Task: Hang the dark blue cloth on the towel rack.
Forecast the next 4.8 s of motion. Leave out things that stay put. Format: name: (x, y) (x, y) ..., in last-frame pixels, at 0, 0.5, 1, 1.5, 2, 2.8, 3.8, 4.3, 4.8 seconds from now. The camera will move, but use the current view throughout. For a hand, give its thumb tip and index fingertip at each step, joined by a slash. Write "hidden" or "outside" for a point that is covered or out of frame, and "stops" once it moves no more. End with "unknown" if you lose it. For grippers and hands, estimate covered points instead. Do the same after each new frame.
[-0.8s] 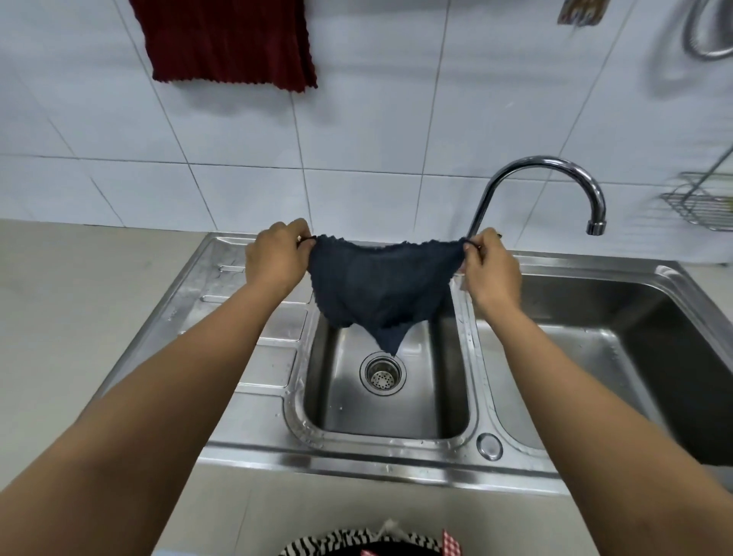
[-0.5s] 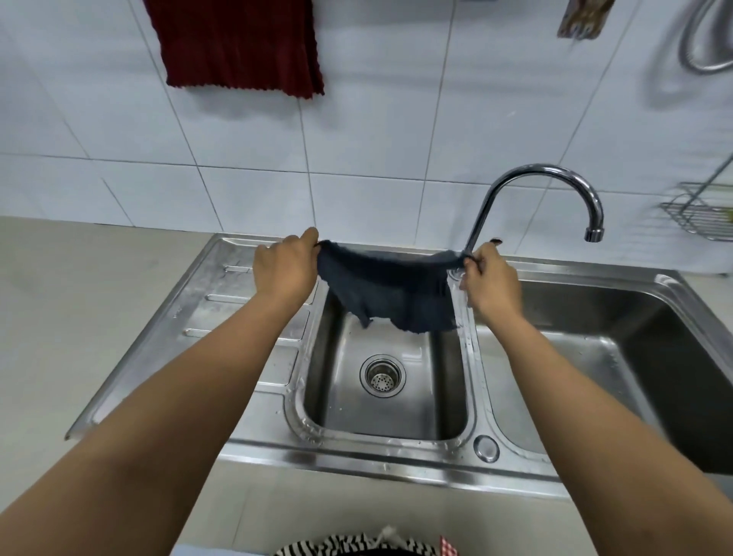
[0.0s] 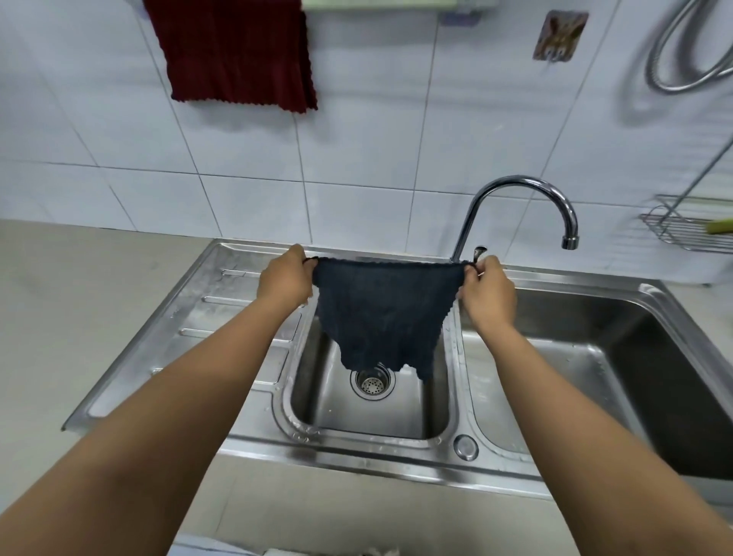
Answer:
dark blue cloth: (386, 313) (378, 292) (341, 224) (331, 106) (350, 17) (356, 55) (359, 50) (355, 52) (363, 53)
left hand: (311, 257)/(305, 269) (298, 236)/(299, 245) (261, 161)/(259, 167) (248, 15)/(247, 20) outside outside outside (316, 37)/outside (321, 93)/(322, 119)
right hand: (475, 264)/(476, 273) (471, 246)/(469, 257) (436, 172)/(429, 182) (430, 21)/(422, 37) outside outside outside (413, 23)/outside (414, 64)/(439, 73)

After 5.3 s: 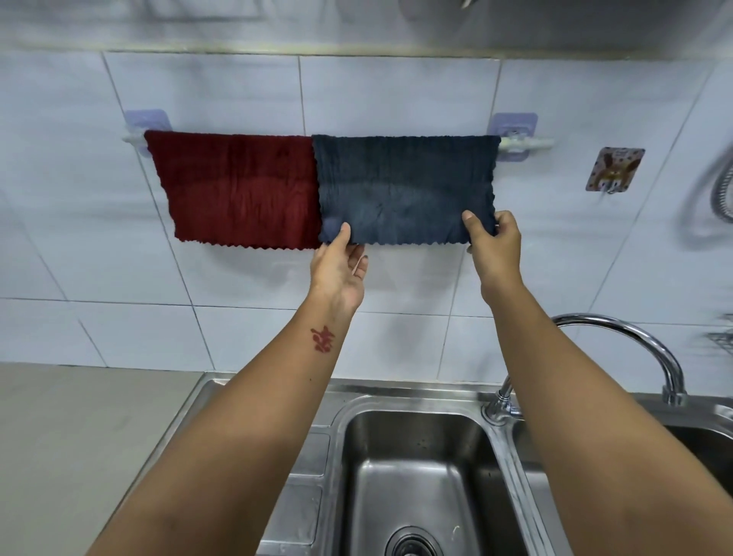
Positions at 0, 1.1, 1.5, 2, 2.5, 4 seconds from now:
left hand: (352, 226)/(353, 229) (321, 231)/(322, 224) (320, 221)/(316, 224) (306, 222)/(306, 223) (301, 227)/(299, 227) (304, 232)/(303, 234)
right hand: (468, 211)/(479, 227) (504, 222)/(495, 229) (486, 223)/(493, 230) (500, 232)/(496, 239) (503, 233)/(498, 241) (490, 235)/(487, 241)

